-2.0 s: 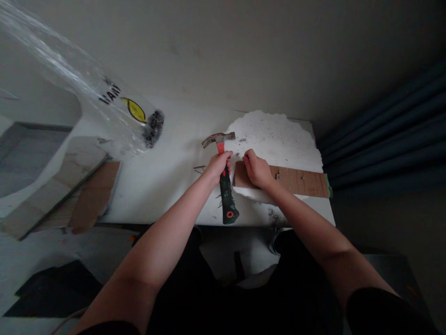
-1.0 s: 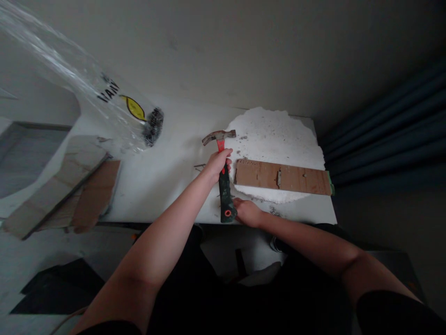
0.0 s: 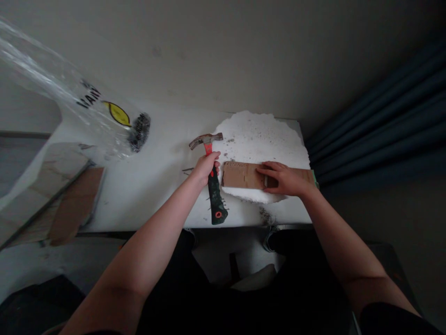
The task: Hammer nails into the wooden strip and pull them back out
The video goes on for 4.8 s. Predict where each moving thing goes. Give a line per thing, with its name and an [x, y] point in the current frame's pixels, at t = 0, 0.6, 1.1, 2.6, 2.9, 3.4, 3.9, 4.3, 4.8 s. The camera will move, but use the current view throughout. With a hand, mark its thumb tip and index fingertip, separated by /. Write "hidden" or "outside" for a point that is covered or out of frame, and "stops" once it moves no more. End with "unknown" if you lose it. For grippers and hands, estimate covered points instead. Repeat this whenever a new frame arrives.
right hand: [265, 190]/[258, 171] [259, 184]/[254, 165] [225, 166]/[231, 164] [241, 152]/[240, 150] [249, 148]/[246, 145] [250, 156]/[243, 152] [242, 158]/[234, 148] [231, 163]/[230, 148] [263, 188]/[253, 161]

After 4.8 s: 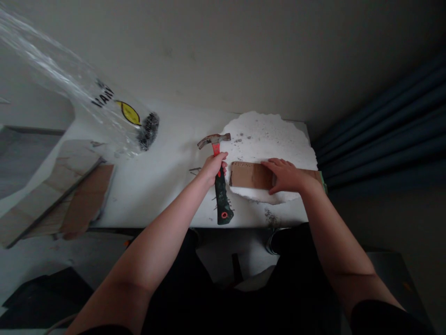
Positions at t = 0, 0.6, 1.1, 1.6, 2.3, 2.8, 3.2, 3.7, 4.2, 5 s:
claw hammer with red and black handle: [220, 176] [219, 175] [220, 175] [220, 175] [243, 177] [310, 162] [329, 173] [317, 167] [321, 167] [325, 172]
brown wooden strip: [276, 178] [274, 175] [274, 175] [275, 174] [275, 174] [275, 174] [275, 174] [272, 173] [274, 176] [277, 189]
white rough-edged foam board: [269, 155] [269, 155] [269, 155] [269, 155] [269, 155] [265, 157] [264, 156] [260, 155] [264, 158] [268, 171]
left hand: [228, 154]/[225, 158] [228, 155]/[226, 159] [228, 155]/[225, 159] [228, 153]/[226, 158] [245, 161]/[249, 158] [224, 157]/[221, 154] [224, 155]/[214, 147] [226, 154]/[217, 144] [228, 157]/[219, 148] [267, 208]/[268, 178]
right hand: [268, 190]/[259, 162] [275, 186]/[264, 166] [275, 185]/[264, 165] [268, 182]/[261, 164] [235, 185]/[238, 172] [296, 163]/[296, 171] [320, 164]/[317, 167] [308, 159]/[310, 163] [313, 158]/[312, 163] [320, 164]/[318, 169]

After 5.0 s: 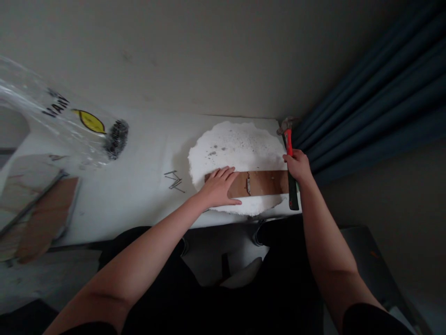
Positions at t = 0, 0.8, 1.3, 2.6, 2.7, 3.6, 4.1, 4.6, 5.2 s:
claw hammer with red and black handle: [291, 163] [286, 164] [281, 166] [284, 167] stops
brown wooden strip: [249, 183] [245, 175] [242, 174] [243, 173] [243, 174] [242, 171] stops
left hand: [241, 203]/[241, 174] [236, 189]/[236, 168] [234, 187]/[235, 166] [237, 187]/[237, 165] [237, 187]/[237, 164] [233, 184]/[236, 161] [230, 185]/[235, 161] [230, 185]/[235, 161] [205, 158]/[191, 148]
right hand: [285, 156]/[284, 161] [279, 160]/[279, 163] [274, 163]/[275, 167] [276, 165]/[279, 169] stops

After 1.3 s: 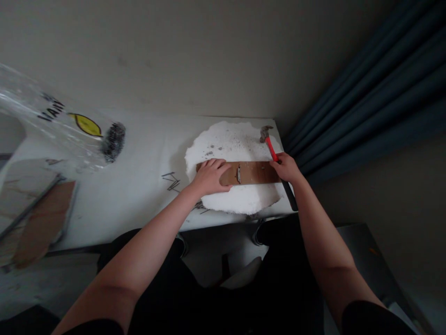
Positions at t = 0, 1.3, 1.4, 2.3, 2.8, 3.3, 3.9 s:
left hand: [232, 186]/[232, 166] [235, 186]/[234, 164] [235, 186]/[234, 164] [230, 184]/[233, 161] [228, 184]/[232, 161] [227, 185]/[232, 161] [202, 159]/[188, 149]

